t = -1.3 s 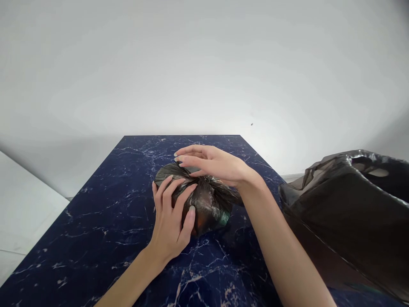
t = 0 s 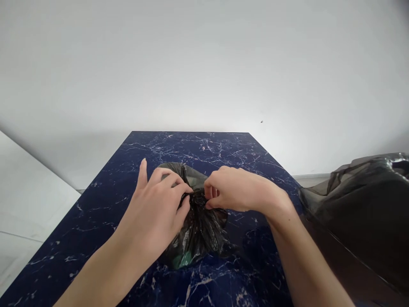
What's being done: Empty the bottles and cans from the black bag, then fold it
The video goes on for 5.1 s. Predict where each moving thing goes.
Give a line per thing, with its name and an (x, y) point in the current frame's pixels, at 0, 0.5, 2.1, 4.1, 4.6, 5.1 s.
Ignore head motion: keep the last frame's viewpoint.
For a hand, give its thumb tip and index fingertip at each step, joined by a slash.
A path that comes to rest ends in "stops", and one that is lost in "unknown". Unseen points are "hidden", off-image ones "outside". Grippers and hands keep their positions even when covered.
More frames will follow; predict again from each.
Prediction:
black plastic bag: (195, 217) (182, 206) (157, 188) (167, 232) (157, 261) (169, 259)
left hand: (189, 194)/(192, 198) (157, 175)/(157, 176) (121, 142)/(117, 123) unknown
right hand: (209, 206)/(215, 208) (223, 195)/(227, 198) (182, 240)/(155, 227) (214, 225)/(213, 215) (208, 162)/(203, 166) (200, 191)/(201, 181)

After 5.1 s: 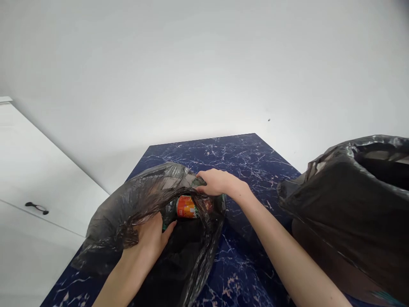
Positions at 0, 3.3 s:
black plastic bag: (173, 243) (158, 259)
left hand: (171, 216)/(167, 201) (69, 191)/(62, 178)
right hand: (196, 189)/(199, 182) (188, 212)/(198, 229)

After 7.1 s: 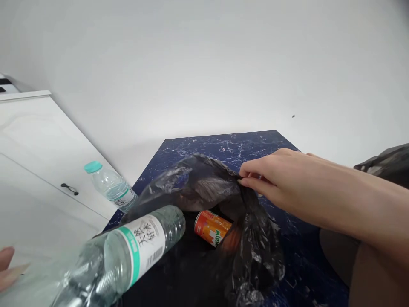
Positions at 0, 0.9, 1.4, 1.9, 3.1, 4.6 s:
black plastic bag: (204, 243) (191, 248) (196, 249) (200, 250) hidden (214, 226)
orange soda can: (213, 229) (213, 229) (213, 229) (213, 229) (213, 229) (199, 270)

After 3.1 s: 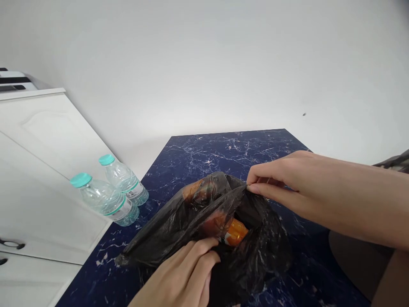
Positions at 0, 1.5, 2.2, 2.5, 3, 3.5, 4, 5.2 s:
black plastic bag: hidden (219, 219) (208, 239) (211, 240) (212, 237) (209, 236) (208, 235) (215, 224)
orange soda can: (229, 229) (204, 258) (134, 199) (142, 194) (152, 189) stops
left hand: (198, 268)/(219, 257) (196, 271)/(199, 226) (141, 201)/(119, 185) unknown

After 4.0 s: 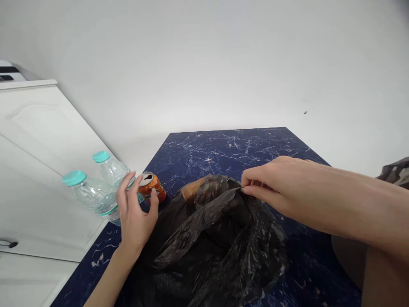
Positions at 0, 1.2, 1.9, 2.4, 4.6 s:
black plastic bag: (211, 239) (220, 229) (229, 251) (232, 248) (258, 223)
orange soda can: (193, 188) (193, 188) hidden hidden (109, 234)
left hand: (156, 192)/(145, 175) (204, 274)/(249, 271) unknown
right hand: (246, 183)/(260, 202) (241, 180)/(258, 200) (246, 205)/(289, 235) (244, 189)/(260, 213) (312, 129)/(308, 139)

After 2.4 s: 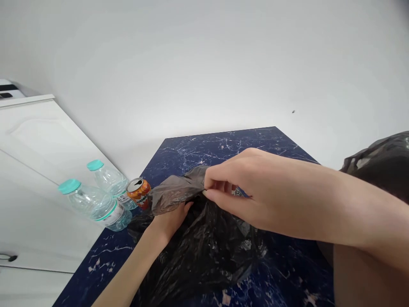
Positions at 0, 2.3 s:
black plastic bag: (201, 239) (239, 219)
left hand: (187, 198)/(189, 198) (104, 243)/(87, 221)
right hand: (214, 188)/(228, 208) (276, 131)/(277, 140)

